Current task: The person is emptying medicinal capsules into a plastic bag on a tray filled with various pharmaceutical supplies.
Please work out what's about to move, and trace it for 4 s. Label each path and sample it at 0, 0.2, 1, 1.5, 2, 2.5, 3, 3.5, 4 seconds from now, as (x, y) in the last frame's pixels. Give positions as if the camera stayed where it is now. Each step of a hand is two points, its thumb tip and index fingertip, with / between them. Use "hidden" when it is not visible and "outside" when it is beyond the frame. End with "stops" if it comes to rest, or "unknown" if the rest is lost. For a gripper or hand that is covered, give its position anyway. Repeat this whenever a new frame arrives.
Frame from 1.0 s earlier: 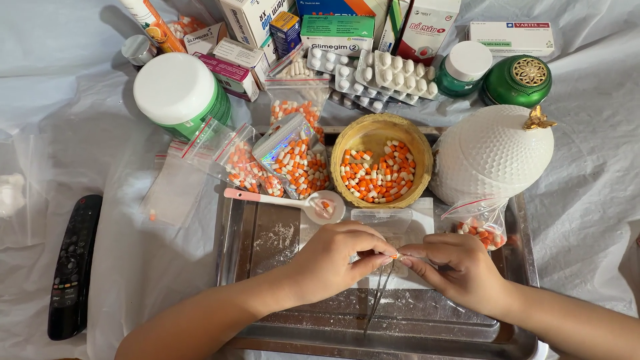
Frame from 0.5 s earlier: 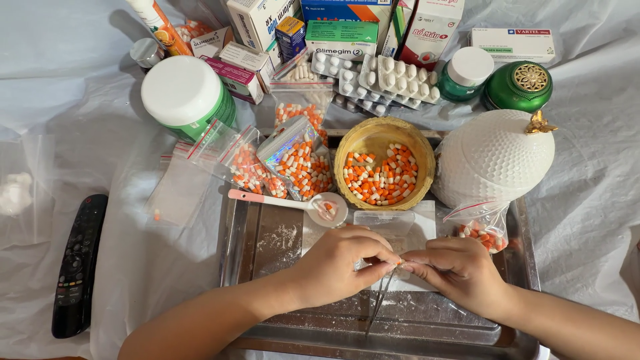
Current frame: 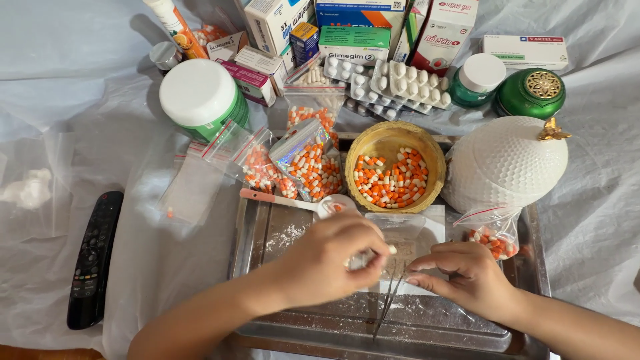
left hand: (383, 261)/(377, 255) (337, 223)/(332, 216) (373, 316)/(364, 309) (314, 253)/(315, 242) (326, 253)/(340, 244) (319, 249)/(334, 240) (320, 251)/(336, 244) (360, 277)/(376, 269) (391, 272)/(403, 260)
right hand: (414, 280)/(413, 268) (416, 278)/(413, 267) (418, 270)/(424, 270) (416, 270)/(423, 273) (416, 270)/(420, 271) (412, 268)/(405, 260) (411, 268)/(405, 259) (408, 274)/(400, 251) (412, 273)/(411, 256)

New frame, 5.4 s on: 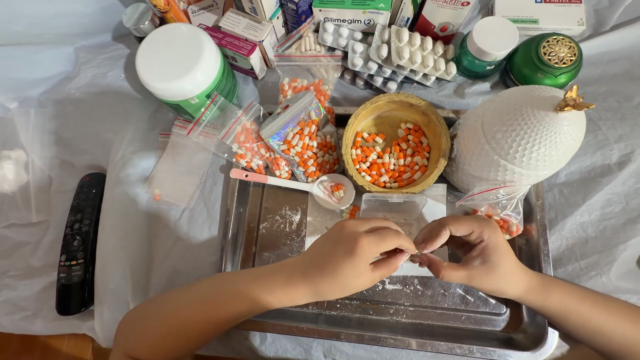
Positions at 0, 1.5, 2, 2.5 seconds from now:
left hand: (403, 259)/(409, 250) (363, 251)/(357, 249) (367, 259)/(360, 257) (374, 268)/(366, 266)

